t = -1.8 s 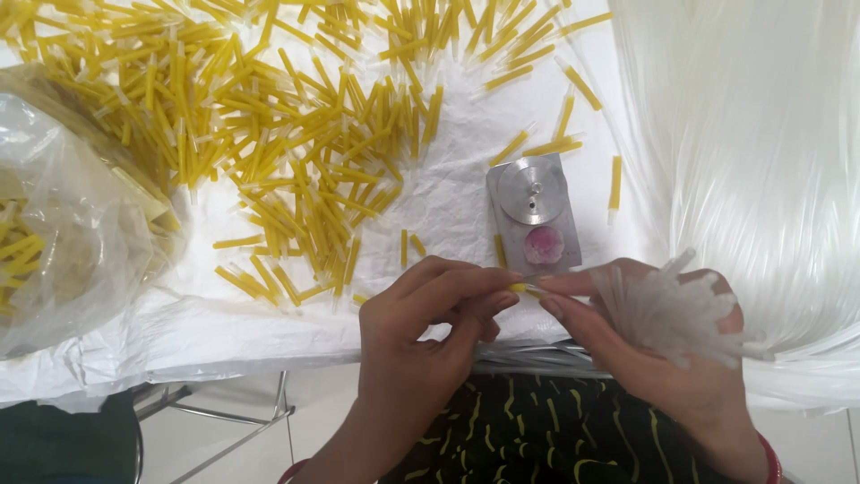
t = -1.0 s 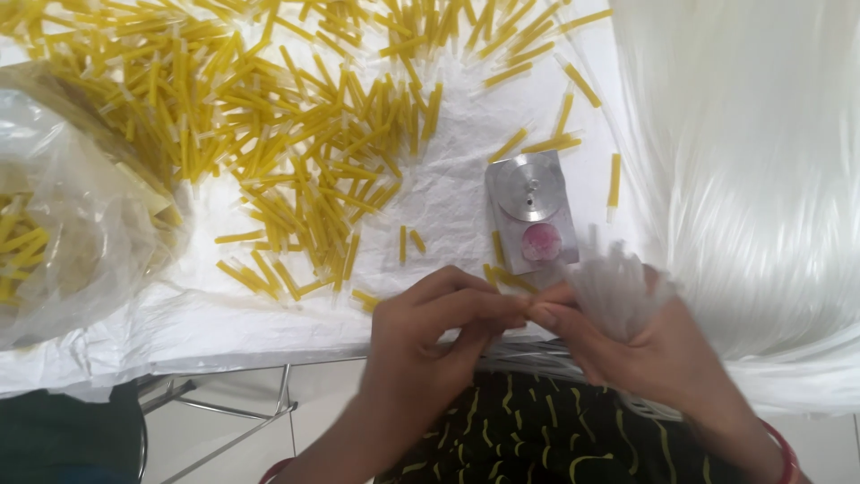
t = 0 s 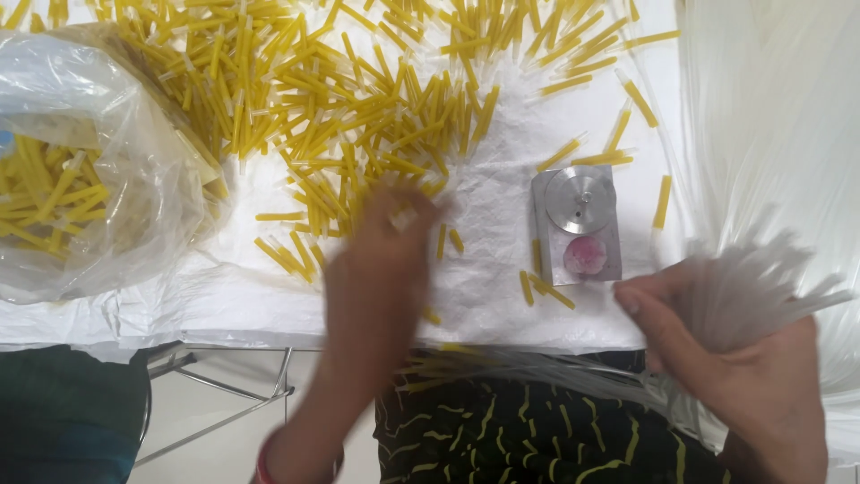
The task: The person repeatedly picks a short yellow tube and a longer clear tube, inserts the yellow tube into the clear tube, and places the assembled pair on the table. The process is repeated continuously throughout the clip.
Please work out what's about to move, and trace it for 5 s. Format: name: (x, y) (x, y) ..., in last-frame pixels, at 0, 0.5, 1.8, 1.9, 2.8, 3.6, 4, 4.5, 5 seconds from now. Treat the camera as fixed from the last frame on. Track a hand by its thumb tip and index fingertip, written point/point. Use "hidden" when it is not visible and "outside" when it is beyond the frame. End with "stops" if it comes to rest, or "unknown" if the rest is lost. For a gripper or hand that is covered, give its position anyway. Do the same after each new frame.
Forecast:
bundle of long clear tubes: (746, 293) (721, 282) (714, 331) (686, 332) (695, 305) (723, 320) (753, 297) (708, 273) (716, 318)
short yellow tube: hidden (540, 257) (578, 288) (571, 293) (473, 356) hidden hidden hidden hidden
short yellow tube: hidden hidden hidden hidden hidden hidden hidden (523, 208) (579, 265)
left hand: (429, 239)/(453, 216) (519, 262)/(531, 241) (566, 295)/(568, 277) (560, 296)/(566, 277) (517, 360)/(530, 350) (512, 388)/(520, 376) (463, 184)/(474, 173) (506, 207)/(519, 191) (564, 275)/(573, 254)
right hand: (623, 305)/(620, 293) (619, 282)/(620, 259) (601, 301)/(604, 286) (589, 306)/(594, 289) (618, 316)/(598, 323) (645, 309)/(625, 311) (643, 294)/(633, 250) (630, 267)/(635, 240) (604, 280)/(607, 263)

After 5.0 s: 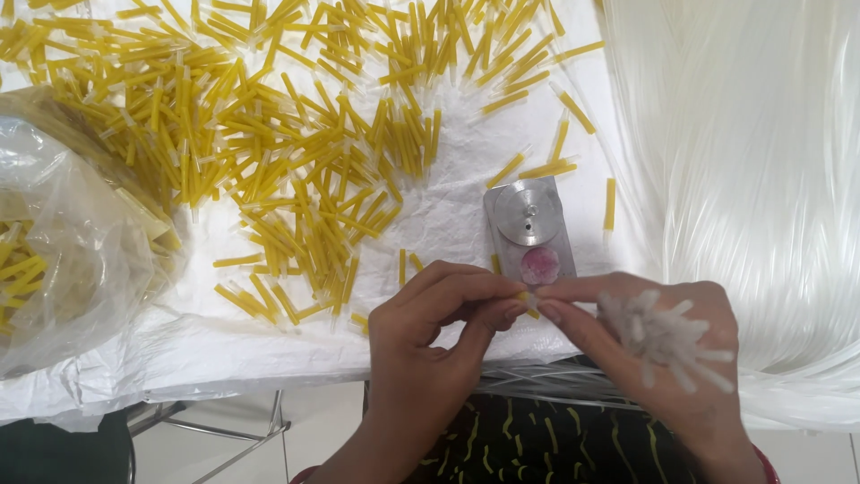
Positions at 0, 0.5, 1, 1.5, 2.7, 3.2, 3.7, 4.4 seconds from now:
bundle of long clear tubes: (661, 336) (665, 342) (611, 297) (639, 318) (699, 324) (601, 312) (582, 309) (573, 336)
short yellow tube: (523, 297) (521, 299) (519, 304) (455, 439) hidden hidden hidden hidden
left hand: (511, 308)/(516, 288) (514, 311)/(514, 290) (499, 315)/(512, 297) (473, 407)/(473, 388) (503, 316)/(506, 292) (510, 317)/(516, 301) (505, 326)/(518, 308) (501, 361)/(505, 338)
right hand: (553, 307)/(555, 288) (553, 311)/(552, 291) (541, 313)/(536, 294) (598, 317)/(586, 309) (576, 318)/(567, 293) (543, 317)/(545, 301) (543, 331)/(536, 328) (533, 382)/(525, 350)

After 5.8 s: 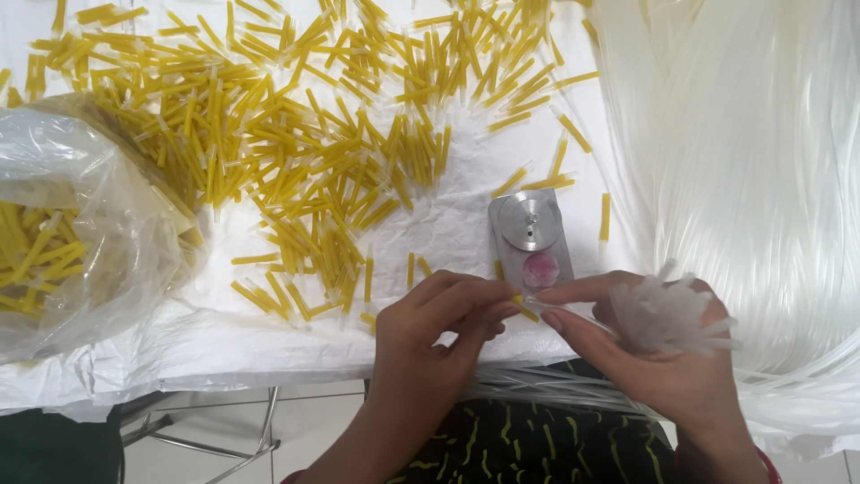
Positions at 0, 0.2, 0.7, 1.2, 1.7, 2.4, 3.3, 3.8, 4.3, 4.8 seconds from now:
bundle of long clear tubes: (669, 313) (636, 312) (615, 294) (607, 286) (583, 326) (607, 284) (683, 309) (660, 352) (591, 363) (660, 312)
short yellow tube: hidden hidden hidden hidden hidden hidden (460, 204) (506, 311) (516, 330) hidden
left hand: (504, 309)/(509, 290) (506, 309)/(507, 292) (503, 317)/(513, 303) (509, 323)/(521, 309) (515, 336)/(516, 319) (377, 229)/(374, 213) (453, 239)/(468, 204) (499, 313)/(496, 293) (498, 337)/(510, 321) (465, 380)/(473, 372)
right hand: (558, 313)/(553, 291) (548, 314)/(548, 299) (542, 313)/(534, 309) (552, 306)/(540, 318) (537, 365)/(532, 351) (570, 300)/(573, 283) (575, 317)/(572, 295) (558, 338)/(550, 316) (537, 344)/(528, 326) (574, 332)/(566, 331)

